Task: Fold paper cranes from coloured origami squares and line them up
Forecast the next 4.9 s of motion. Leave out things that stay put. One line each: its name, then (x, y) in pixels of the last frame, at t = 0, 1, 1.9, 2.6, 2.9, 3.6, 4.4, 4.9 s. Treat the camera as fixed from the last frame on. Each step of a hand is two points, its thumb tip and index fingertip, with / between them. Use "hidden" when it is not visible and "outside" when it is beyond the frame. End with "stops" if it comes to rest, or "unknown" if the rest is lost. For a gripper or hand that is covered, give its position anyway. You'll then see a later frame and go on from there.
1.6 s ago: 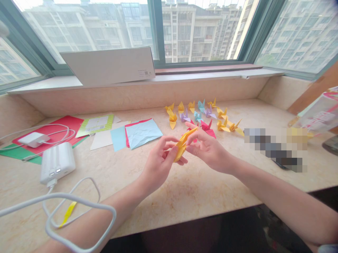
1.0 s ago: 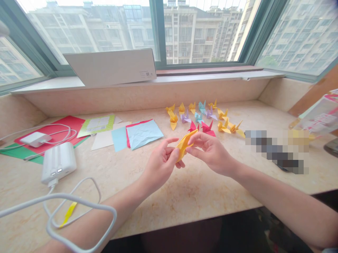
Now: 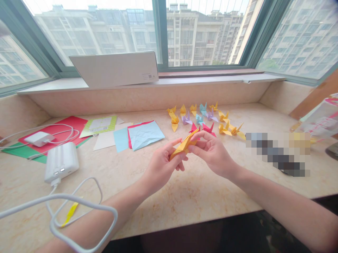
yellow origami paper crane: (185, 144) (183, 146) (177, 147) (177, 144) (182, 146) (187, 148) (186, 155) (183, 155)
left hand: (186, 153)/(185, 140) (184, 151)/(191, 151) (186, 151)/(192, 161) (183, 152)/(188, 162) (180, 149)/(185, 155) (180, 150)/(184, 154) (186, 153)/(185, 153) (184, 153)/(176, 154)
right hand: (189, 147)/(193, 143) (185, 151)/(188, 152) (188, 154)/(188, 156) (187, 154)/(184, 153) (188, 149)/(185, 148) (186, 156)/(182, 151) (187, 155)/(186, 151) (187, 154)/(191, 152)

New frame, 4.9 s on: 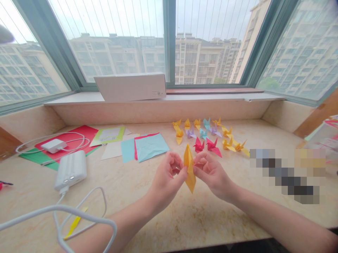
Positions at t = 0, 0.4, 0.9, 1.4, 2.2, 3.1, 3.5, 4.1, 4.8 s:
yellow origami paper crane: (189, 169) (190, 169) (189, 167) (189, 166) (191, 167) (191, 165) (190, 166) (189, 163) (188, 161)
left hand: (190, 167)/(182, 168) (189, 171)/(188, 171) (189, 169)/(191, 171) (188, 165)/(188, 158) (192, 168)/(190, 163) (190, 165)/(188, 163) (188, 164)/(187, 165) (189, 164)/(186, 162) (187, 168)/(193, 157)
right hand: (193, 168)/(197, 166) (194, 168)/(196, 170) (191, 169)/(190, 168) (191, 165)/(195, 155) (192, 160)/(193, 155) (193, 163)/(192, 162) (194, 163)/(192, 163) (193, 167)/(194, 164) (190, 168)/(184, 157)

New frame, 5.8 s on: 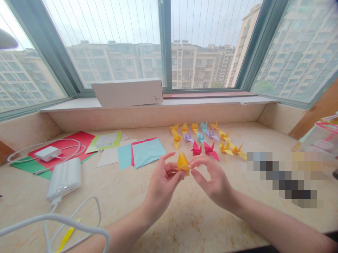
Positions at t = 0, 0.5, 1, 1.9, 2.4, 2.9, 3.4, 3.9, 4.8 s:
yellow origami paper crane: (183, 164) (185, 167) (187, 170) (189, 171) (188, 169) (186, 166) (184, 169) (185, 166) (186, 161)
left hand: (187, 170)/(176, 155) (189, 173)/(191, 174) (190, 176)/(192, 177) (187, 172)/(188, 175) (192, 176)/(190, 173) (182, 165)/(182, 165) (182, 165)/(183, 171) (183, 166)/(181, 161) (190, 173)/(188, 175)
right hand: (193, 172)/(190, 167) (189, 171)/(191, 163) (189, 169)/(188, 169) (194, 164)/(193, 165) (192, 165)/(190, 166) (191, 165)/(189, 160) (190, 167)/(190, 169) (190, 168)/(190, 165) (189, 169)/(191, 158)

